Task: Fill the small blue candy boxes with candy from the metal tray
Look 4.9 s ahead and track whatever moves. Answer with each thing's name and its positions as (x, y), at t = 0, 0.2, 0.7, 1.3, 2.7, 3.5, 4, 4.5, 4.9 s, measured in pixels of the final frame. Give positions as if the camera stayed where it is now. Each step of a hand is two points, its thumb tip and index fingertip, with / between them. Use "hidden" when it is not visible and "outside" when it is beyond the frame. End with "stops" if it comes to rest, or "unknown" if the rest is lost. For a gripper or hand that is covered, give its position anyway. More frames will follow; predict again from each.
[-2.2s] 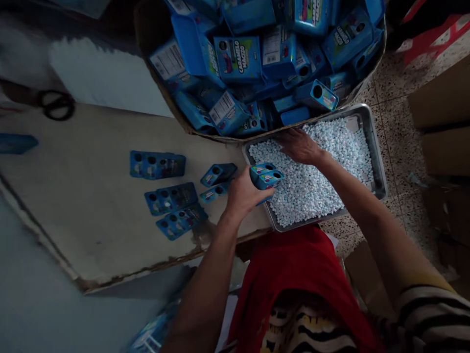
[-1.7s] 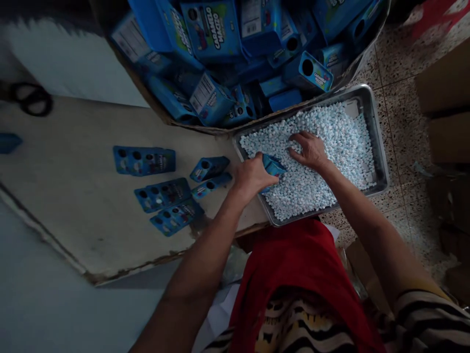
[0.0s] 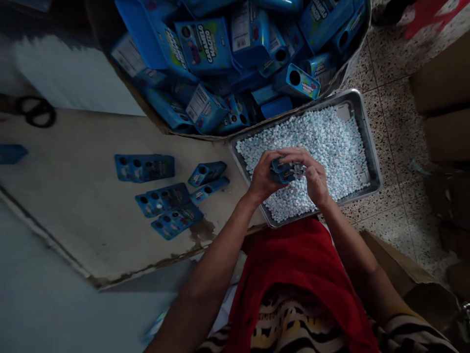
pair of small blue candy boxes: (282, 171) (282, 165) (275, 169) (280, 167) (277, 167) (267, 172) (268, 178) (273, 184) (289, 173)
left hand: (291, 177)/(286, 157) (292, 178)/(280, 154) (273, 178)/(273, 158) (278, 179)/(283, 159) (279, 180)/(276, 156) (277, 183)/(262, 162) (277, 190)/(265, 168) (268, 189)/(271, 171) (296, 193)/(284, 162)
right hand: (308, 167)/(279, 165) (330, 164)/(311, 158) (316, 165)/(332, 156) (302, 159)/(289, 164) (309, 153)/(291, 161) (285, 193)/(290, 175) (313, 149)/(312, 152) (318, 143)/(307, 155) (331, 162)/(329, 167)

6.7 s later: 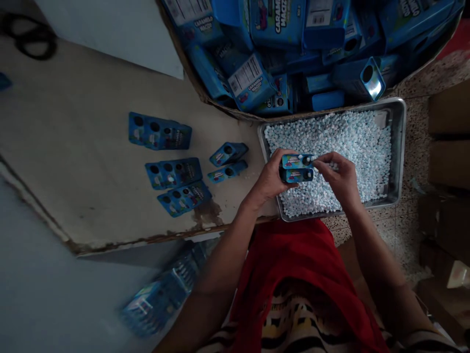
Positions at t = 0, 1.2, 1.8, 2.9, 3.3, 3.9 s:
pair of small blue candy boxes: (297, 169) (267, 185) (199, 181) stops
small blue candy box: (278, 18) (278, 18) (278, 18) (181, 46) (202, 67) (253, 106)
small blue candy box: hidden hidden hidden (282, 29) (266, 68) (290, 147)
left hand: (301, 184)/(297, 155) (279, 200)/(259, 173) (226, 171)/(193, 181) (174, 70)/(170, 43) (204, 85)/(183, 68) (250, 105)/(237, 102)
right hand: (313, 160)/(317, 164) (336, 166)/(340, 165) (327, 159)/(327, 158) (289, 66)/outside (295, 114)/outside (285, 172)/(309, 132)

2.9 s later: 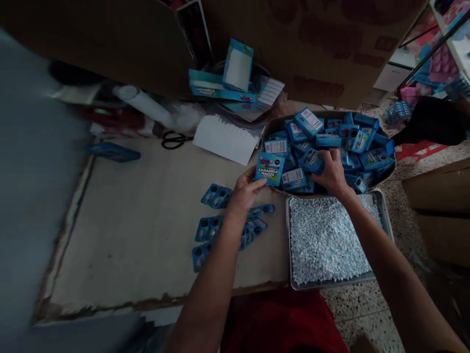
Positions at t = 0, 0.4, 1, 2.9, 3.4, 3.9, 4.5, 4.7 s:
small blue candy box: (269, 169) (279, 179) (298, 196) (297, 217) (317, 218) (328, 225) (322, 226) (323, 228)
small blue candy box: (314, 163) (316, 189) (315, 219) (298, 228) (315, 228) (333, 237) (323, 237) (326, 239)
left hand: (268, 181)/(264, 167) (282, 189)/(271, 180) (303, 200)/(290, 193) (303, 235)/(296, 213) (320, 235)/(318, 212) (333, 244)/(331, 221) (327, 243)/(324, 221) (328, 244)/(326, 224)
right hand: (315, 175)/(319, 154) (325, 205)/(322, 174) (312, 236)/(326, 210) (328, 206)/(324, 199) (330, 213)/(326, 209) (359, 223)/(354, 225) (368, 229)/(352, 229) (369, 226)/(354, 228)

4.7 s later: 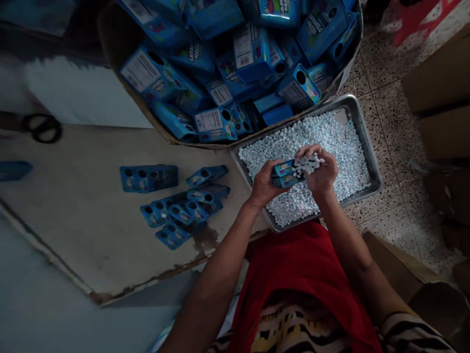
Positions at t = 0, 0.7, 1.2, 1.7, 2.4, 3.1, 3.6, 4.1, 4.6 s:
small blue candy box: (285, 169) (277, 167) (264, 167) (275, 166) (275, 161) (273, 167) (288, 169) (274, 171) (278, 171)
small blue candy box: (288, 180) (282, 178) (268, 177) (275, 176) (280, 171) (275, 177) (292, 181) (276, 183) (282, 183)
left hand: (292, 184)/(283, 163) (287, 184)/(276, 161) (271, 183)/(262, 163) (278, 183)/(274, 163) (285, 176)/(273, 154) (275, 182)/(271, 163) (292, 186)/(280, 161) (279, 189)/(271, 164) (284, 186)/(276, 166)
right hand: (323, 148)/(309, 158) (322, 131)/(312, 136) (295, 145)/(301, 141) (301, 148)/(285, 158) (309, 192)/(315, 177) (304, 152)/(295, 152) (330, 155)/(316, 156) (283, 152)/(288, 142) (321, 146)/(312, 152)

